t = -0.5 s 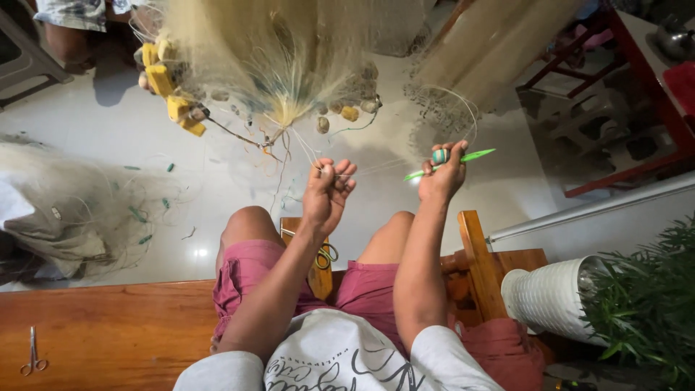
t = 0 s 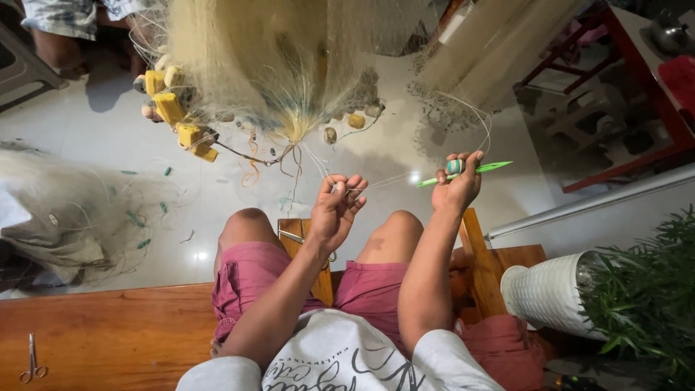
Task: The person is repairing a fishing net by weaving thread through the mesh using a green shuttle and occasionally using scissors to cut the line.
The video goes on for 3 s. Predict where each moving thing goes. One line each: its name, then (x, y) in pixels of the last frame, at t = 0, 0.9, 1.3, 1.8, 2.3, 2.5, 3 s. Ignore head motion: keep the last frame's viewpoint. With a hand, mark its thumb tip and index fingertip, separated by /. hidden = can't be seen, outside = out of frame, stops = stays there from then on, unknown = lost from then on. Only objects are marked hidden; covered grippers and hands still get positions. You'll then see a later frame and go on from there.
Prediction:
green netting shuttle: (467, 173) (457, 171) (437, 176) (330, 190) (314, 186) (326, 173) (355, 130)
small green striped float: (454, 167) (442, 166) (419, 174) (283, 195) (248, 186) (244, 190) (101, 210)
thin nylon line: (389, 181) (372, 175) (355, 176) (298, 154) (265, 182) (286, 194) hidden
left hand: (340, 183)/(342, 180) (313, 178)/(316, 173) (286, 177)/(289, 170) (259, 192)/(295, 174) (229, 185)/(246, 170) (226, 190)/(248, 178) (81, 214)/(107, 199)
right hand: (483, 152)/(464, 157) (471, 150)/(450, 155) (444, 155)/(426, 163) (299, 183)/(294, 190) (301, 168)/(281, 175) (342, 145)/(308, 143) (379, 104)/(353, 93)

